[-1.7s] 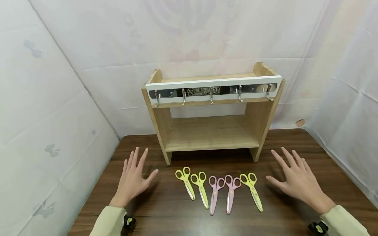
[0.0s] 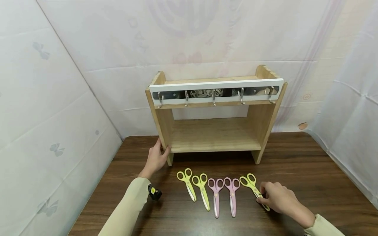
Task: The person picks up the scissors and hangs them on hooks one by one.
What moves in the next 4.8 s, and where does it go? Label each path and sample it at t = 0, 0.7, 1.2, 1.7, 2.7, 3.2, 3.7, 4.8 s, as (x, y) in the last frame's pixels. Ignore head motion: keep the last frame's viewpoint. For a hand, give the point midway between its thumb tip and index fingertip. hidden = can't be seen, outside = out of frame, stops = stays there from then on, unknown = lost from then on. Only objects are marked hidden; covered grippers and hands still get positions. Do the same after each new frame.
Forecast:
yellow scissors: (254, 188) (253, 188) (254, 182) (258, 162) (270, 126) (271, 115) (270, 116) (268, 116)
right hand: (256, 199) (257, 199) (260, 191) (265, 170) (274, 133) (274, 124) (272, 125) (269, 126)

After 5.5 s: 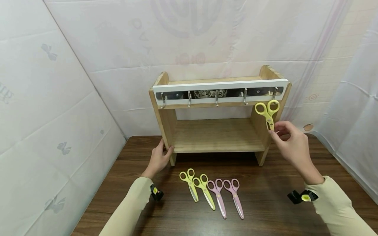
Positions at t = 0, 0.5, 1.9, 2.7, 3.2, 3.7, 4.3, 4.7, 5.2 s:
right hand: (268, 129) (268, 129) (250, 160) (231, 190) (228, 201) (232, 202) (241, 199) stops

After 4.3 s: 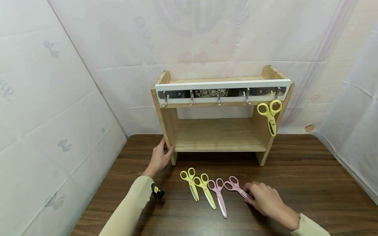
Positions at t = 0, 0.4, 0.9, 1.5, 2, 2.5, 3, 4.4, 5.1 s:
pink scissors: (239, 189) (239, 190) (239, 190) (241, 166) (246, 135) (247, 118) (246, 119) stops
right hand: (241, 199) (243, 200) (244, 199) (246, 172) (248, 142) (246, 128) (244, 129) (241, 129) (240, 130)

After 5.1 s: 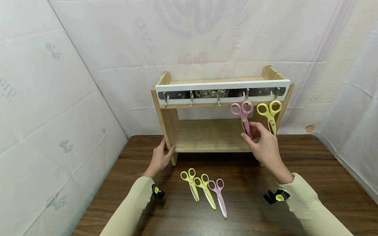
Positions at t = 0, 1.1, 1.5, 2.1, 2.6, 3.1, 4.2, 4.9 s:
right hand: (240, 130) (224, 170) (217, 181) (212, 192) (212, 197) (214, 197) (225, 198) (226, 200)

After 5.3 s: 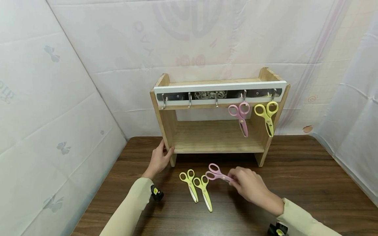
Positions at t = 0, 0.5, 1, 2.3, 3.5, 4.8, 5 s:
pink scissors: (221, 176) (221, 151) (220, 131) (217, 121) stops
right hand: (225, 183) (226, 157) (222, 139) (216, 133) (213, 131) (213, 142) (212, 148)

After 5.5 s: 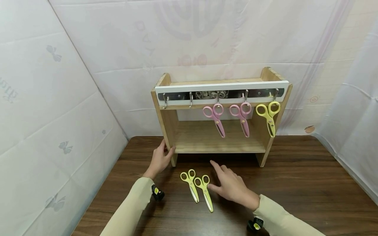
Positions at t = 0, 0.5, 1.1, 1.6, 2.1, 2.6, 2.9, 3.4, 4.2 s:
yellow scissors: (205, 191) (205, 191) (205, 190) (206, 188) (209, 186) (209, 186) (209, 185) (207, 177) (196, 136)
right hand: (204, 174) (200, 193) (200, 196) (206, 197) (212, 193) (212, 192) (213, 194) (211, 185) (199, 146)

